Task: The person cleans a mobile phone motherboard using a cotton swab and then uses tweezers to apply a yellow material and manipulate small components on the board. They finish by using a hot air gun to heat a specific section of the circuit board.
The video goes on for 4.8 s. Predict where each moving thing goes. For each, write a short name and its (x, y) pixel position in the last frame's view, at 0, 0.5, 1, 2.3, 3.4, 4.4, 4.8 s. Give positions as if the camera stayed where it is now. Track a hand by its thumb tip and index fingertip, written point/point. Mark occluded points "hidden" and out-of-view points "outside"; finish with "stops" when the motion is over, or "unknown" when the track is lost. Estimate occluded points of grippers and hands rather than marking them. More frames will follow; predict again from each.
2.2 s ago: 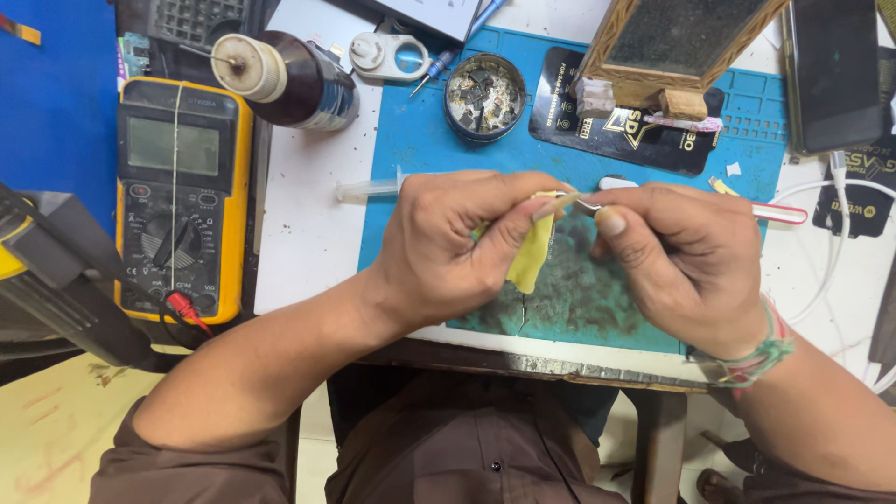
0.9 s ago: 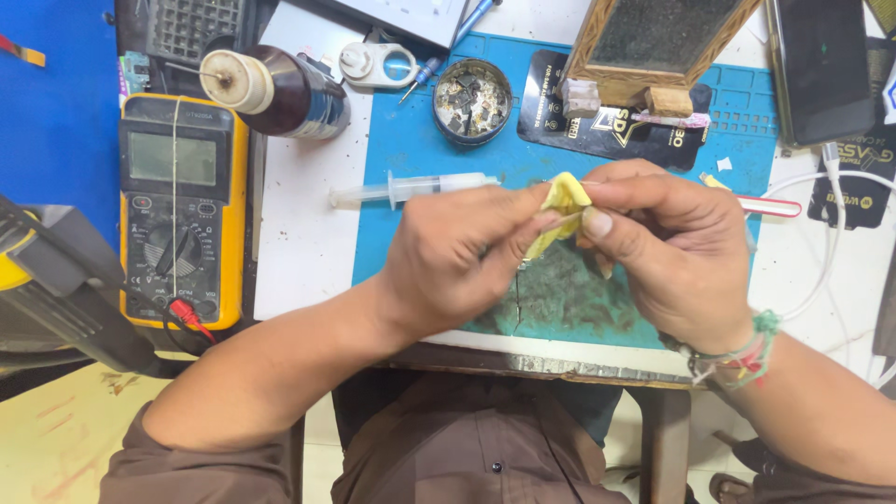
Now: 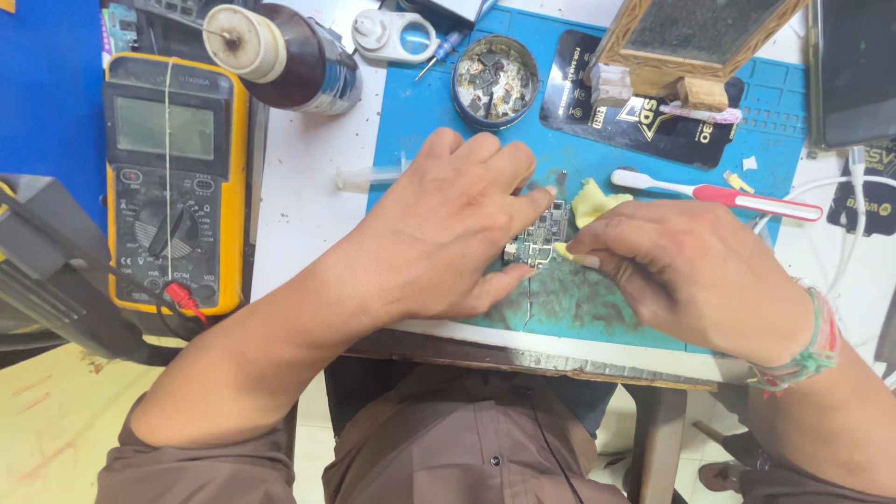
yellow cleaning cloth: (594, 210) (588, 201) (588, 199) (624, 193) (608, 196) (609, 195) (630, 182)
left hand: (525, 277)/(552, 196) (516, 269)/(541, 194) (516, 268)/(541, 194) (508, 299)/(525, 203) (508, 293)/(523, 204) (507, 294)/(519, 204) (506, 298)/(561, 218)
right hand: (608, 271)/(584, 250) (606, 280)/(566, 264) (597, 284)/(557, 262) (615, 269)/(599, 245) (594, 282)/(558, 260) (598, 285)/(563, 261) (632, 266)/(602, 241)

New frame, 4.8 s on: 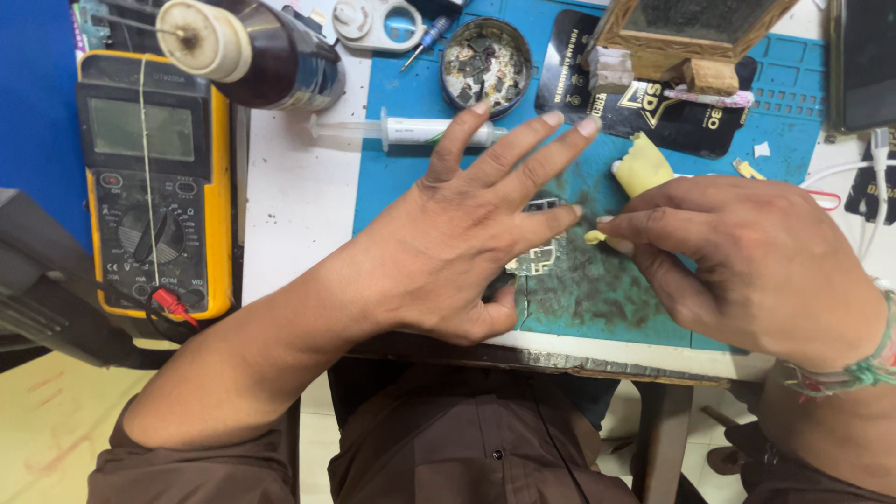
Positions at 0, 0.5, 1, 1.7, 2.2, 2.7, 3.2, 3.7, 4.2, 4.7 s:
yellow cleaning cloth: (641, 169) (648, 163) (635, 156) (636, 156) (634, 154) (632, 161) (639, 149) (651, 145) (633, 162) (628, 163)
left hand: (508, 294)/(566, 209) (530, 267)/(526, 190) (523, 267)/(525, 200) (524, 261)/(525, 205) (524, 260)/(524, 204) (526, 265)/(524, 215) (526, 262)/(534, 203) (529, 264)/(538, 203) (527, 266)/(534, 205) (523, 264)/(530, 199)
right hand: (642, 260)/(610, 233) (619, 248)/(596, 224) (599, 236)/(575, 210) (597, 234)/(574, 209) (610, 240)/(574, 213) (611, 247)/(573, 221) (612, 230)/(580, 203) (629, 227)/(607, 201) (605, 255)/(573, 224) (598, 254)/(566, 224)

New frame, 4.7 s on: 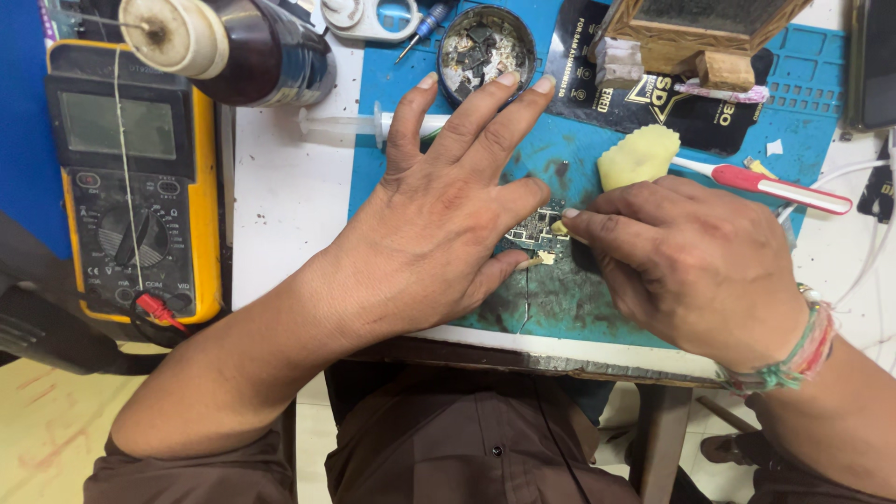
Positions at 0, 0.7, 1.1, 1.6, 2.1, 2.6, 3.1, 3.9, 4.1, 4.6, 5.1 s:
yellow cleaning cloth: (637, 160) (638, 158) (634, 158) (631, 158) (657, 151) (653, 151) (651, 153) (639, 154) stops
right hand: (604, 254)/(571, 222) (600, 254)/(569, 220) (597, 258)/(571, 220) (592, 258)/(565, 219) (623, 233)/(596, 207) (618, 248)/(579, 209) (616, 251)/(576, 211) (613, 256)/(568, 218) (608, 253)/(567, 215) (603, 246)/(570, 209) (602, 243)/(567, 209)

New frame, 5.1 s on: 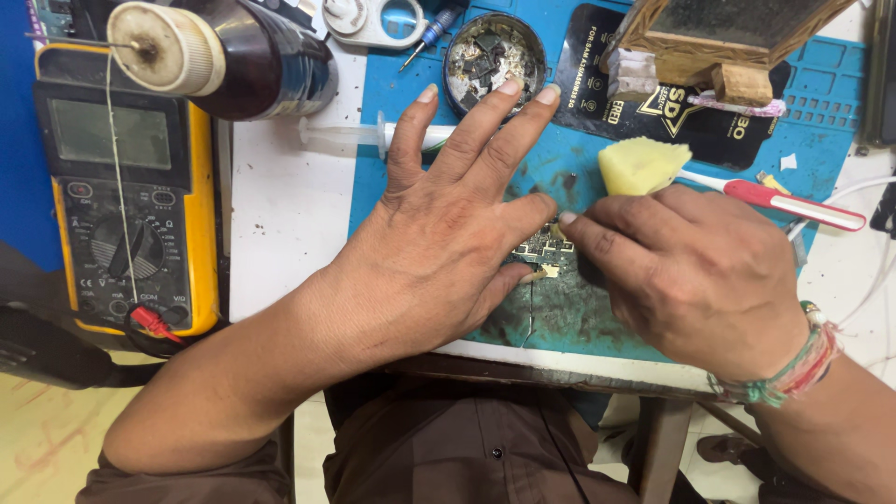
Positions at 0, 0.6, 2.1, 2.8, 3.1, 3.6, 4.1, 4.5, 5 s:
yellow cleaning cloth: (641, 168) (637, 165) (631, 171) (658, 159) (654, 160) (649, 163) (645, 167) (642, 168) (715, 128)
right hand: (603, 255)/(569, 221) (601, 254)/(566, 220) (608, 257)/(571, 223) (619, 247)/(598, 218) (614, 255)/(584, 219) (618, 262)/(581, 219) (619, 268)/(582, 225) (615, 264)/(578, 220) (650, 204)/(643, 179)

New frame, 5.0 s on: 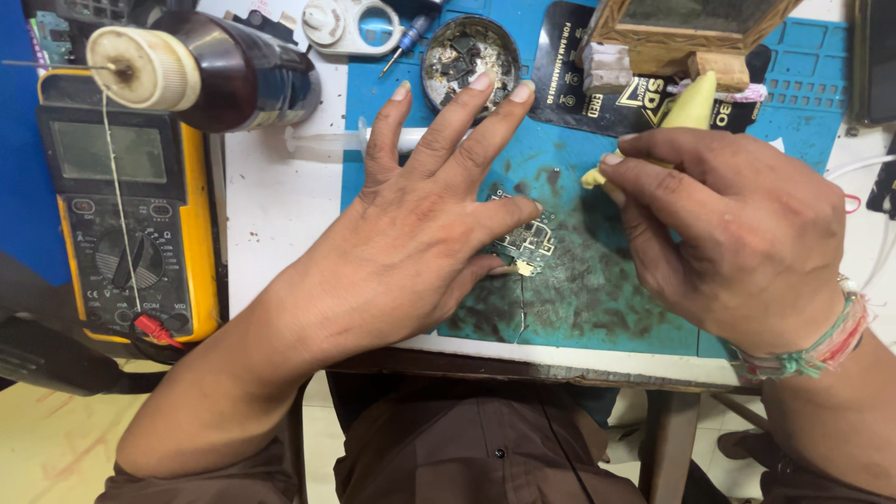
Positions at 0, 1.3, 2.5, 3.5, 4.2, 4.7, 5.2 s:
yellow cleaning cloth: (686, 115) (538, 146) (535, 117) (482, 133) stops
curved metal tweezers: hidden (635, 194) (617, 207) (695, 151) (682, 229) (668, 220) (655, 225)
left hand: (501, 272)/(529, 217) (464, 159)/(500, 113) (540, 209)/(561, 178) (524, 284)/(500, 195) (485, 287)/(506, 185) (493, 296)/(508, 188) (489, 287)/(506, 186)
right hand: (622, 192)/(611, 166) (654, 212)/(639, 208) (599, 202)/(610, 171) (648, 208)/(673, 134) (614, 213)/(599, 182) (609, 228)/(605, 199) (598, 243)/(590, 217)

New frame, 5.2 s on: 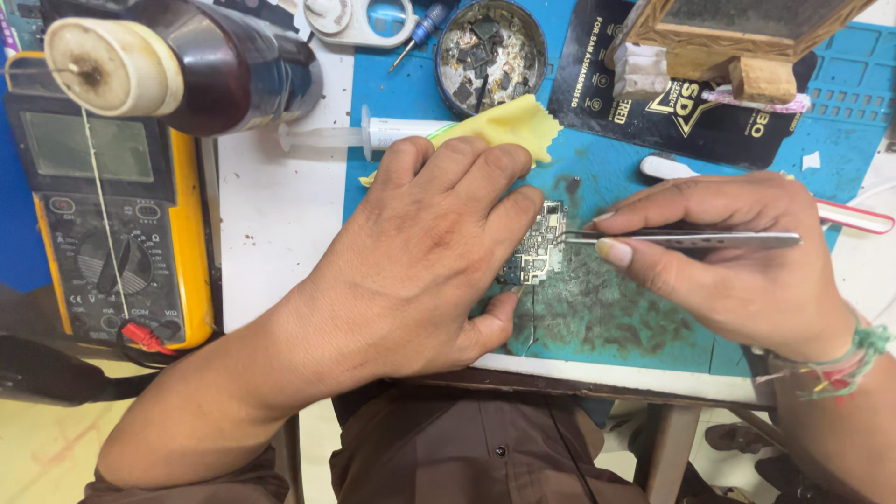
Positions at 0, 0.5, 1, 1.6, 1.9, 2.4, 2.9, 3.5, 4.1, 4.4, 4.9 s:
yellow cleaning cloth: (501, 130) (501, 130) (501, 130) (501, 130) (501, 130) (501, 130) (501, 130) (501, 130) (528, 141) (543, 87) (581, 102)
curved metal tweezers: (686, 239) (676, 262) (669, 260) (663, 263) (662, 263) (697, 233) (689, 252) (774, 187) (761, 164) (758, 168) (765, 170)
plastic flux syringe: (388, 134) (388, 134) (388, 134) (388, 134) (388, 134) (388, 134) (388, 134) (388, 134) (456, 140) (433, 116) (496, 125)
left hand: (502, 302)/(527, 194) (505, 301)/(525, 198) (503, 302)/(527, 200) (505, 304)/(529, 202) (506, 301)/(528, 200) (506, 302)/(532, 198) (548, 249)/(521, 236) (387, 164)/(407, 105) (446, 173)/(434, 151) (398, 128)/(427, 33) (505, 155)/(491, 103)
right hand: (620, 254)/(613, 225) (630, 281)/(610, 246) (627, 281)/(603, 248) (621, 284)/(597, 250) (620, 284)/(594, 248) (635, 249)/(618, 219) (637, 261)/(619, 214) (713, 173)/(719, 159) (706, 163)/(717, 116) (710, 165)/(726, 120) (714, 176)/(724, 130)

